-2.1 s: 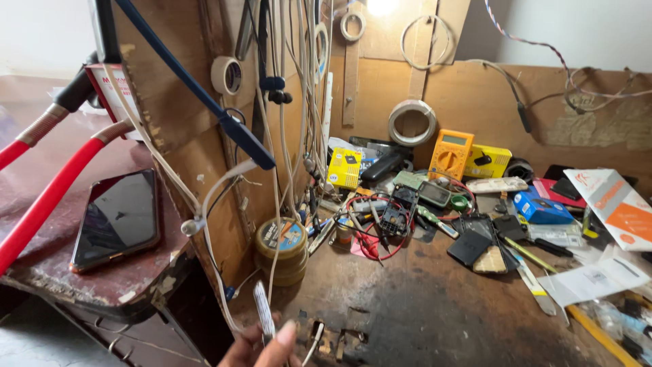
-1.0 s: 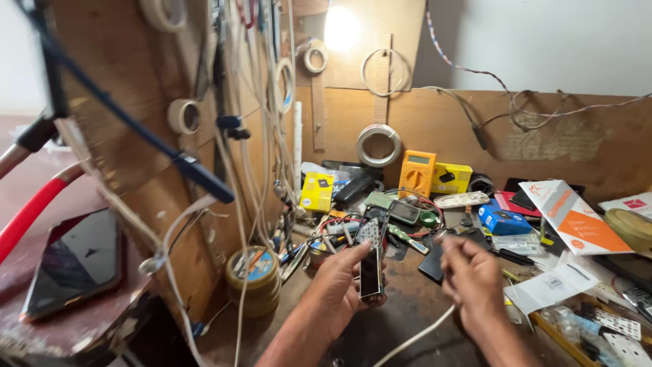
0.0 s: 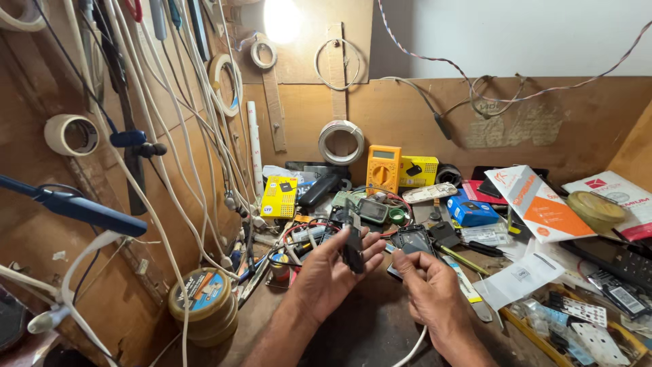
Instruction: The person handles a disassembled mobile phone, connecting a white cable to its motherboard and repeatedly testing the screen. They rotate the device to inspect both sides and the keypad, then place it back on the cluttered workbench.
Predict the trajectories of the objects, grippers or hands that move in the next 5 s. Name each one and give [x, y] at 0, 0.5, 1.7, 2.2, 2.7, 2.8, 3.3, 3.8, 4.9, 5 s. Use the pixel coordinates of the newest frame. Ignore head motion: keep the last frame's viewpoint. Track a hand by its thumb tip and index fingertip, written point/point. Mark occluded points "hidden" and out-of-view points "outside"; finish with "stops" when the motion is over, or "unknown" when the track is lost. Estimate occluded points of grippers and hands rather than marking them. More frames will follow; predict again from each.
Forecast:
disassembled phone board with screen and keypad: [354, 241] [380, 230] [378, 226] [380, 229] [381, 232] [381, 233] [381, 233] [384, 234] [388, 221] [390, 228]
white charging cable: [418, 343] [407, 329] [415, 330] [414, 335] [413, 340] [413, 340] [411, 341] [409, 341] [416, 334] [420, 336]
left hand: [346, 229]/[366, 231] [380, 232]/[397, 232] [377, 244]/[366, 214] [377, 245]/[370, 219] [376, 245]/[384, 235] [377, 245]/[384, 236] [376, 245]/[383, 234] [378, 248]/[384, 233] [379, 243]/[383, 220] [378, 243]/[381, 219]
right hand: [402, 256]/[396, 271] [395, 251]/[394, 261] [404, 251]/[401, 255] [402, 253]/[402, 263] [400, 256]/[401, 254] [397, 256]/[399, 253] [396, 258]/[397, 255] stops

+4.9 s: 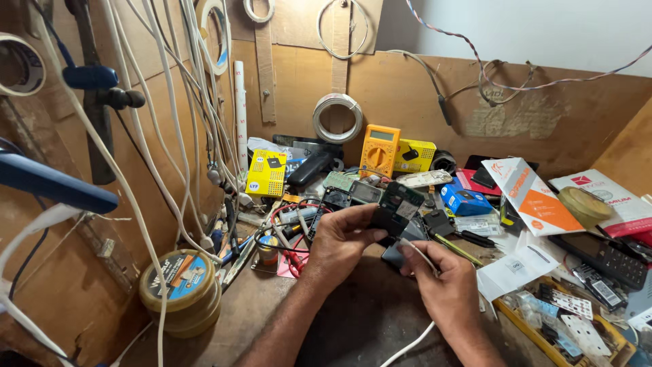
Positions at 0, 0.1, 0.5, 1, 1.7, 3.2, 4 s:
disassembled phone board with screen and keypad: [395, 211] [397, 219] [388, 238] [388, 240] [389, 243] stops
left hand: [384, 236]/[389, 210] [383, 235]/[388, 209] [373, 226]/[383, 210] [373, 225]/[384, 218] [374, 231]/[385, 221] stops
right hand: [407, 249]/[401, 251] [412, 248]/[399, 253] [421, 243]/[417, 240] [422, 243]/[418, 242] [422, 244]/[420, 243] [419, 245]/[415, 245] [418, 245]/[414, 246]

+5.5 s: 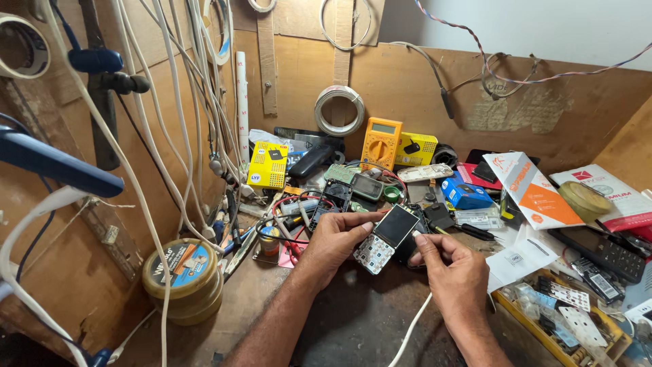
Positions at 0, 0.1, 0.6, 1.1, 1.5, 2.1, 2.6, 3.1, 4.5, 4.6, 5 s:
disassembled phone board with screen and keypad: [386, 239] [386, 239] [386, 239] [385, 240] [385, 236] [393, 218] stops
white charging cable: [416, 320] [415, 320] [414, 321] [412, 320] [410, 319] [410, 307] [411, 306] [416, 305] stops
left hand: [373, 227]/[385, 215] [372, 226]/[385, 216] [374, 227]/[385, 215] [378, 239]/[385, 214] [376, 236]/[383, 211] [374, 214]/[369, 207] [372, 211]/[366, 210] [367, 204]/[363, 207] [406, 233]/[389, 203] stops
right hand: [419, 239]/[417, 241] [419, 239]/[416, 242] [418, 240]/[415, 245] [418, 238]/[414, 240] [419, 235]/[413, 240] [435, 230]/[419, 231] [433, 230]/[418, 233] [428, 232]/[413, 239] [432, 229]/[416, 239] stops

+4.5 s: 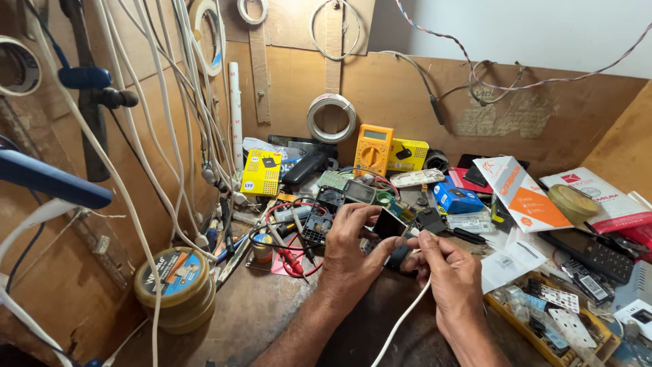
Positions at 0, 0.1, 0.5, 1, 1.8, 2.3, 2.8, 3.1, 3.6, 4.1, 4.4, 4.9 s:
disassembled phone board with screen and keypad: [387, 224] [390, 222] [390, 223] [385, 229] [380, 225] [380, 228] [380, 231] stops
white charging cable: [409, 310] [410, 309] [410, 306] [409, 309] [396, 326] [395, 325] [395, 329] [393, 327] stops
left hand: [398, 238]/[382, 210] [398, 240]/[381, 211] [399, 239]/[380, 212] [396, 236]/[378, 207] [391, 240]/[373, 197] [388, 243]/[373, 201] [385, 248]/[374, 205] stops
right hand: [424, 235]/[409, 244] [425, 235]/[411, 244] [427, 236]/[413, 245] [420, 235]/[406, 245] [409, 240]/[412, 237] [403, 243]/[407, 240] [399, 249]/[401, 245] [399, 247]/[400, 245] [400, 248]/[401, 247] [394, 248]/[403, 246] stops

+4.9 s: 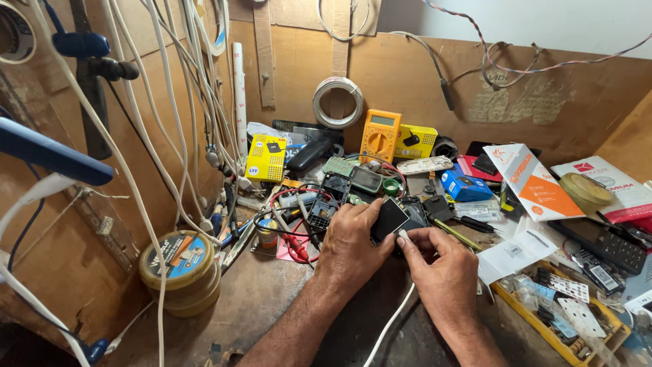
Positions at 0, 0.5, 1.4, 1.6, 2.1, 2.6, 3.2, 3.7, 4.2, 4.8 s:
disassembled phone board with screen and keypad: [385, 222] [385, 223] [388, 224] [387, 224] [396, 223] [415, 212] [384, 226] [381, 229] [381, 231] [391, 237]
white charging cable: [394, 315] [394, 315] [396, 316] [397, 315] [406, 312] [410, 311] [390, 319] [391, 307] [391, 308] [387, 312]
flat black phone battery: [403, 242] [403, 242] [403, 242] [403, 242] [403, 242] [403, 242] [403, 239] [403, 236] [410, 226] [427, 215]
left hand: [393, 238]/[379, 197] [393, 239]/[380, 198] [393, 243]/[382, 199] [393, 241]/[381, 201] [399, 245]/[386, 174] [371, 195]/[364, 217] [361, 200]/[382, 208] [357, 197]/[377, 200] [359, 202]/[378, 205] [370, 206]/[389, 209]
right hand: [402, 239]/[407, 238] [402, 239]/[407, 239] [406, 237]/[411, 238] [406, 236]/[411, 238] [415, 224]/[419, 225] [441, 225]/[450, 217] [395, 248]/[398, 227] [408, 251]/[393, 220] [412, 236]/[405, 221] [443, 222]/[432, 207]

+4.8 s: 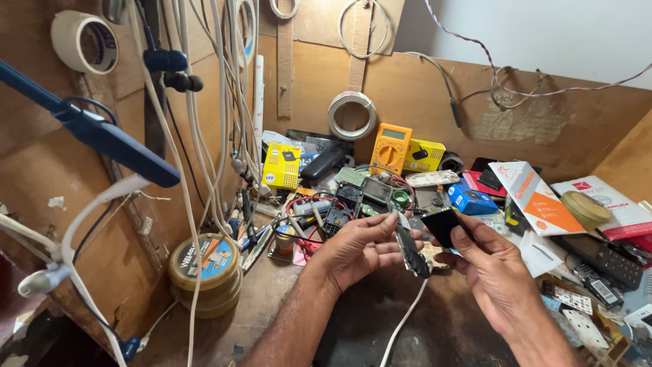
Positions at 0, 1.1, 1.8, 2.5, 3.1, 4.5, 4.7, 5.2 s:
white charging cable: [404, 318] [400, 324] [395, 328] [388, 310] [386, 303] [381, 307] [380, 307] [372, 318]
flat black phone battery: [443, 226] [425, 243] [416, 237] [423, 238] stops
left hand: [391, 215]/[407, 219] [397, 223]/[407, 217] [407, 236]/[415, 218] [417, 249]/[422, 209] [421, 249]/[425, 210] [421, 251]/[424, 212] [420, 252]/[424, 213] [427, 251]/[426, 215]
right hand: [459, 233]/[447, 219] [425, 256]/[431, 241] [417, 259]/[428, 236] [421, 266]/[430, 232] [425, 266]/[435, 234] stops

